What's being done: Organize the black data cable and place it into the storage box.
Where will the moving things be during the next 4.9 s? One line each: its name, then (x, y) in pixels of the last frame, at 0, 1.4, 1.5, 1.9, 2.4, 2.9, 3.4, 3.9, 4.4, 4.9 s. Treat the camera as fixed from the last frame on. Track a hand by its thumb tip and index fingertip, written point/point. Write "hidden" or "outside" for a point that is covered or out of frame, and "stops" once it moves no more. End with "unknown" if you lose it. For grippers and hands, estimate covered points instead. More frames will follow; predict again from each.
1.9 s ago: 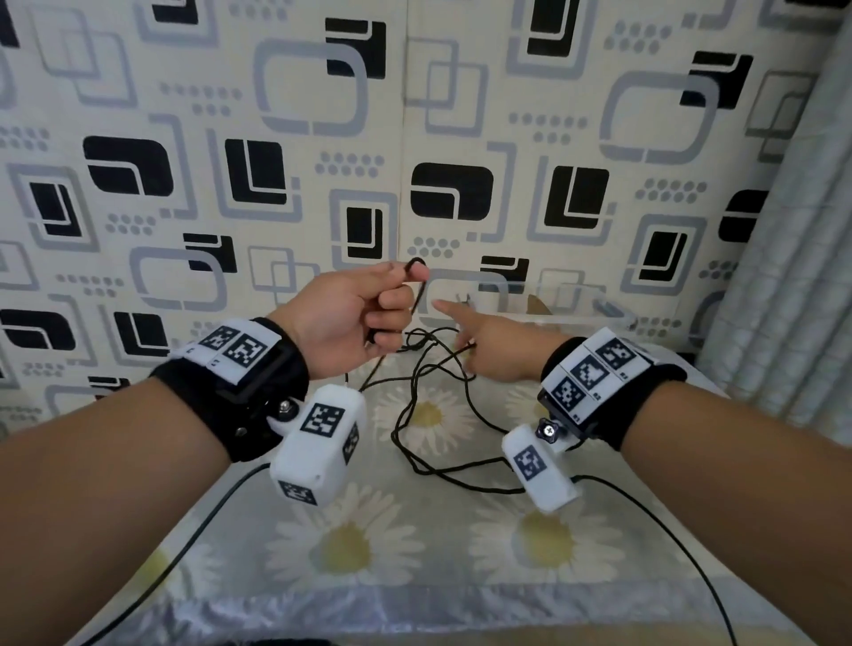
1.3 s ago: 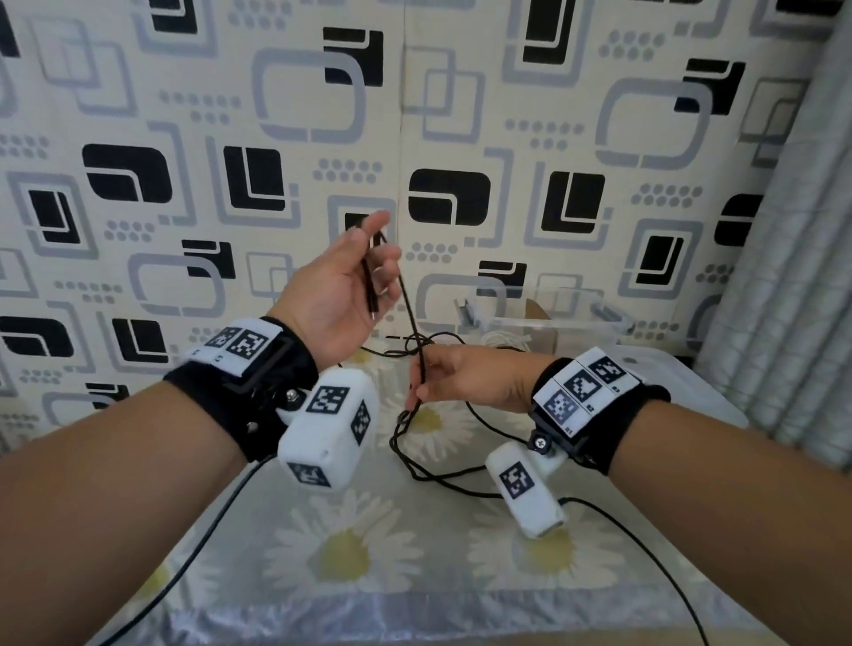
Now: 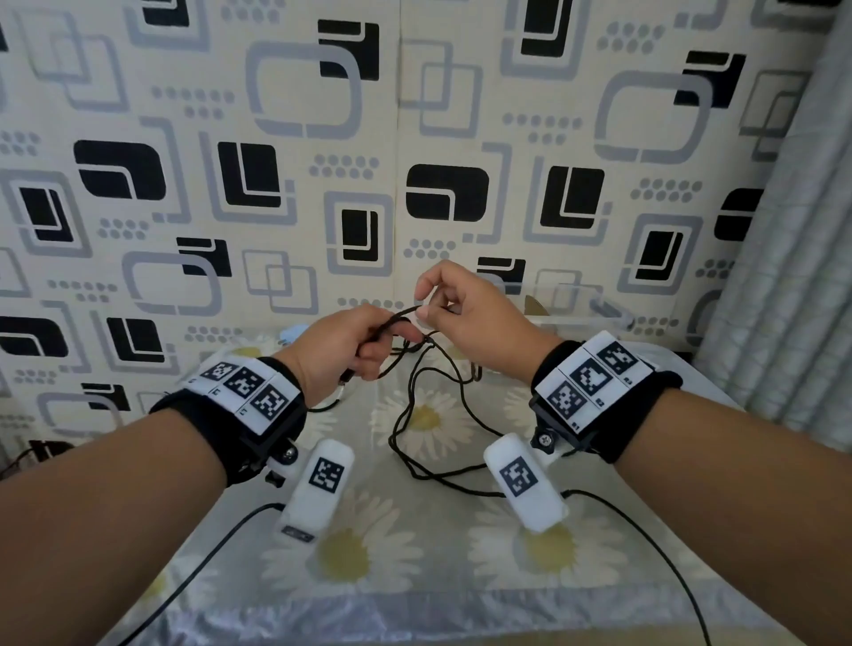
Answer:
black data cable: (421, 349) (389, 344) (386, 349) (383, 360) (408, 382) (411, 378) (408, 370) (398, 340) (398, 335) (383, 345)
left hand: (386, 314)/(418, 341) (322, 297)/(322, 301) (320, 300)/(322, 303) (325, 305)/(341, 295) (377, 316)/(399, 314) (398, 334)/(411, 352) (413, 348)/(416, 369) (347, 304)/(368, 321) (315, 287)/(319, 295) (319, 290)/(330, 296)
right hand: (419, 305)/(417, 296) (405, 350)/(398, 353) (401, 355)/(393, 357) (391, 371)/(379, 372) (393, 357)/(384, 363) (395, 341)/(400, 336) (399, 331)/(414, 327) (409, 317)/(417, 318) (424, 335)/(428, 337) (395, 378)/(399, 376)

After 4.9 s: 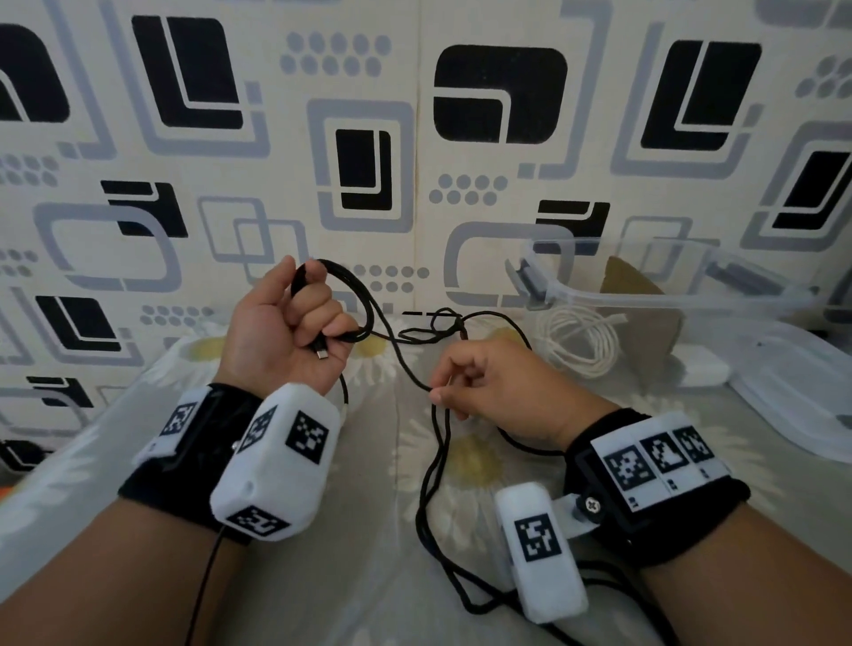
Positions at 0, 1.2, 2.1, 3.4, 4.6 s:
black data cable: (406, 346) (435, 380) (450, 380) (445, 345) (422, 355)
left hand: (299, 259)/(317, 269) (412, 315)/(429, 277) (441, 350)/(453, 372) (320, 267)/(341, 305) (347, 263)/(357, 305)
right hand: (426, 397)/(432, 394) (430, 365)/(407, 350) (455, 314)/(474, 320) (506, 274)/(505, 258) (434, 343)/(433, 355)

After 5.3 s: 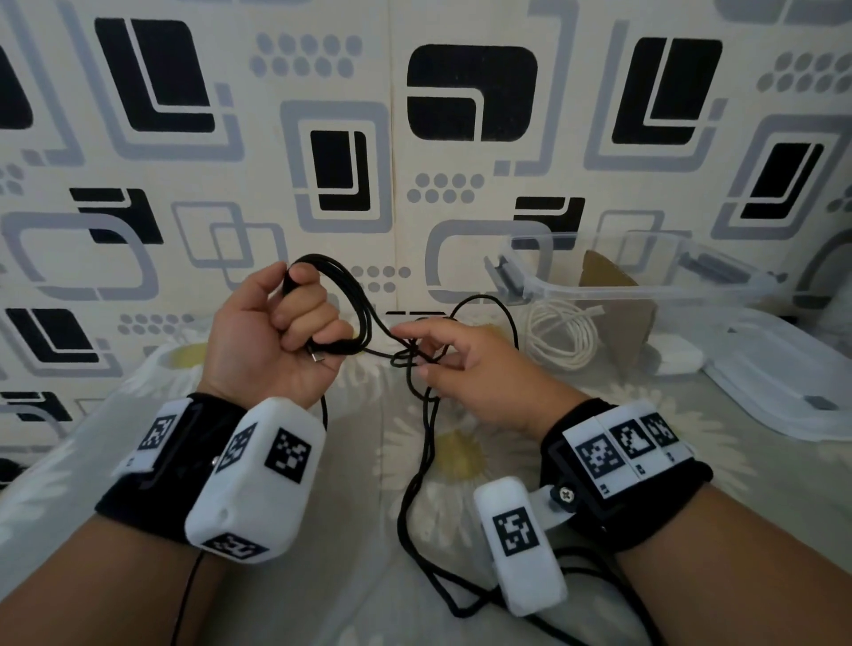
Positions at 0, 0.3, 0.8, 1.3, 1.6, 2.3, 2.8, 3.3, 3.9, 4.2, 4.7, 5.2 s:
black data cable: (405, 354) (400, 352) (399, 359) (401, 348) (405, 350) (395, 361) (392, 366) (420, 357) (420, 353) (417, 340) (396, 333) (393, 350)
left hand: (297, 265)/(301, 279) (289, 267)/(294, 269) (224, 248)/(226, 243) (190, 283)/(199, 263) (200, 277)/(197, 270) (214, 272)/(236, 244) (323, 279)/(347, 266) (387, 324)/(411, 335) (397, 320)/(392, 368) (350, 288)/(353, 330) (299, 265)/(303, 301) (243, 259)/(251, 283)
right hand: (417, 364)/(386, 326) (408, 383)/(390, 316) (401, 425)/(395, 390) (413, 339)/(407, 354) (443, 314)/(402, 288) (400, 390)/(369, 384) (408, 357)/(381, 355) (431, 328)/(445, 313) (427, 324)/(445, 293) (420, 344)/(432, 285) (450, 339)/(423, 309) (466, 352)/(438, 326)

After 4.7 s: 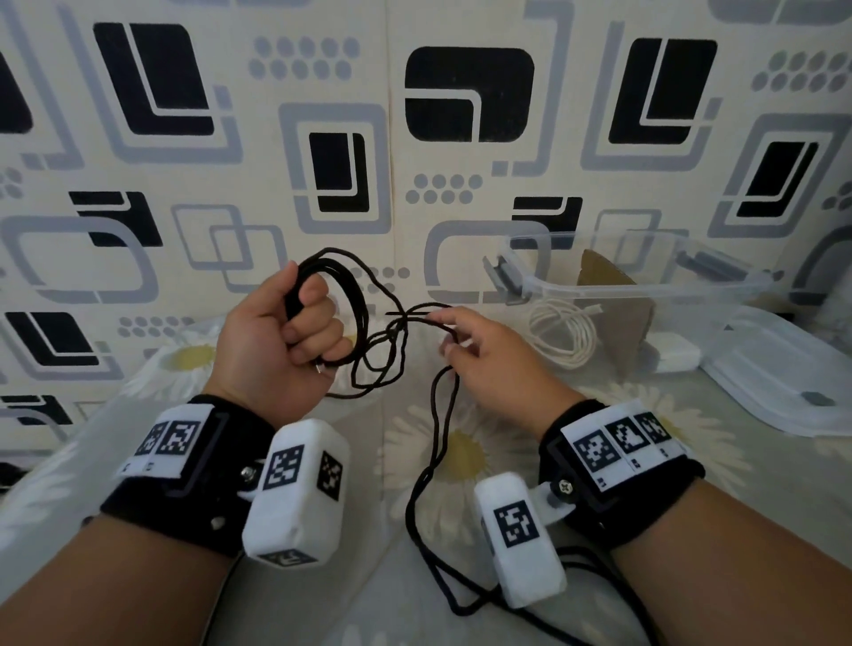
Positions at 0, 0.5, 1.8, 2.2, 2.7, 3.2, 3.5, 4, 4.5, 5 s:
black data cable: (397, 333) (394, 350) (423, 356) (432, 349) (415, 366) (424, 371) (412, 330) (396, 361) (388, 378) (409, 397)
left hand: (299, 266)/(304, 302) (243, 261)/(252, 285) (296, 248)/(302, 280) (230, 243)/(242, 274) (256, 249)/(264, 278) (292, 252)/(292, 288) (291, 250)/(291, 278) (232, 265)/(237, 274) (296, 272)/(288, 280) (384, 293)/(390, 319)
right hand: (450, 339)/(423, 309) (466, 352)/(438, 326) (449, 322)/(434, 307) (476, 341)/(462, 346) (432, 331)/(414, 322) (447, 313)/(444, 336) (423, 327)/(429, 361) (406, 380)/(413, 359) (406, 375)/(382, 363) (404, 365)/(387, 354)

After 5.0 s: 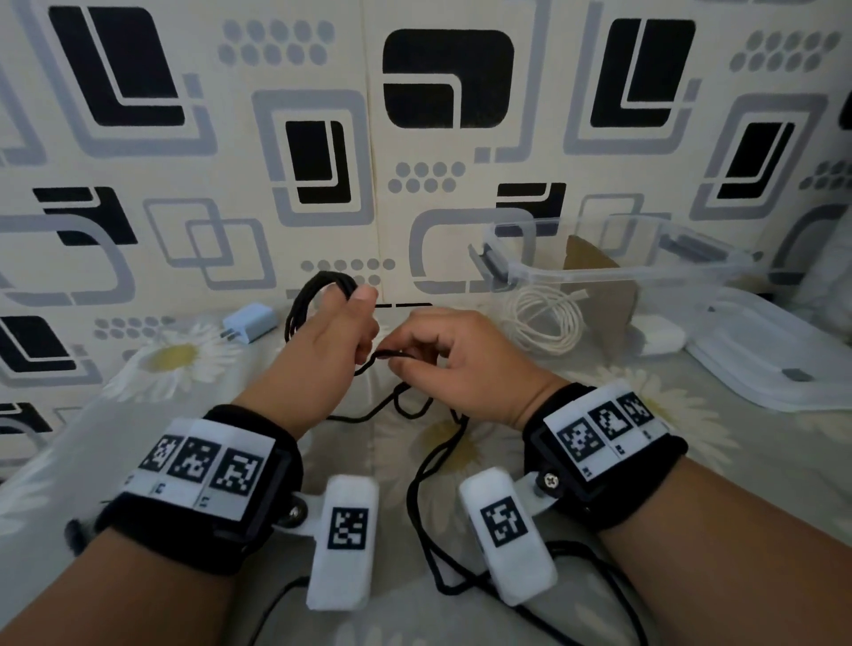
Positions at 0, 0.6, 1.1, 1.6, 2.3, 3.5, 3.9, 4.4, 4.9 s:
black data cable: (397, 389) (408, 388) (409, 366) (411, 327) (409, 346) (373, 318) (396, 296) (376, 315) (350, 318)
left hand: (367, 284)/(375, 310) (403, 326)/(389, 378) (377, 301)/(373, 345) (324, 259)/(333, 318) (321, 260)/(332, 316) (234, 236)/(271, 286) (223, 244)/(259, 287) (219, 252)/(253, 294) (211, 255)/(248, 292)
right hand: (391, 356)/(373, 346) (396, 352)/(407, 343) (416, 325)/(399, 323) (447, 275)/(442, 285) (460, 262)/(431, 259) (401, 331)/(413, 341) (460, 252)/(453, 272) (421, 295)/(421, 285) (376, 409)/(344, 362)

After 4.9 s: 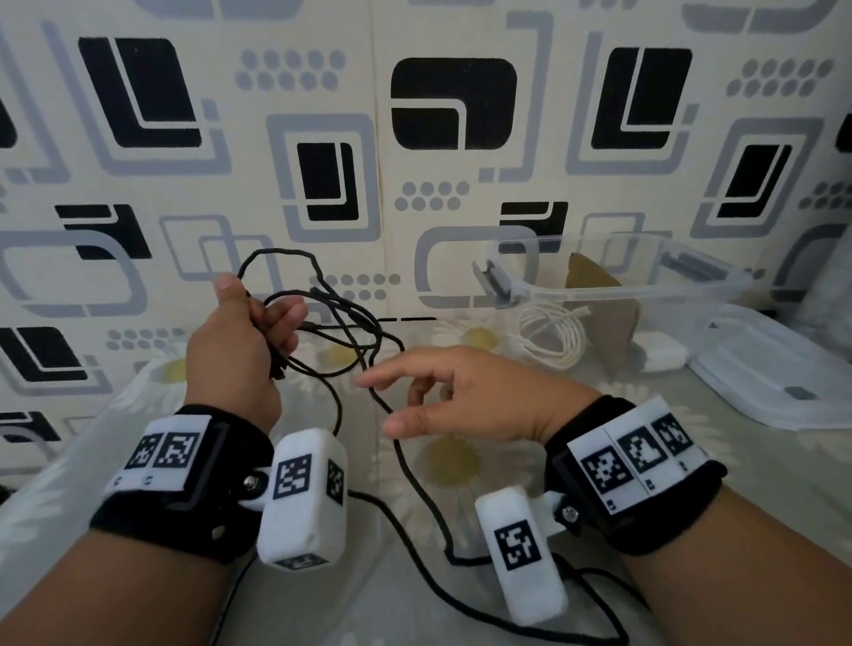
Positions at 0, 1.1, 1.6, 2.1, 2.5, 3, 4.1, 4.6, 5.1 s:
black data cable: (357, 333) (370, 325) (369, 313) (408, 322) (409, 316) (378, 345) (353, 382) (368, 358) (385, 351)
left hand: (224, 272)/(258, 308) (214, 266)/(253, 309) (235, 271)/(264, 318) (323, 277)/(327, 341) (303, 270)/(313, 331) (318, 272)/(301, 317) (288, 275)/(306, 292) (363, 312)/(350, 319) (376, 327)/(359, 329)
right hand: (381, 424)/(350, 377) (428, 313)/(434, 330) (417, 328)/(391, 301) (439, 271)/(467, 250) (461, 292)/(464, 249) (454, 342)/(417, 308) (420, 377)/(368, 360) (431, 350)/(397, 338) (465, 342)/(430, 328)

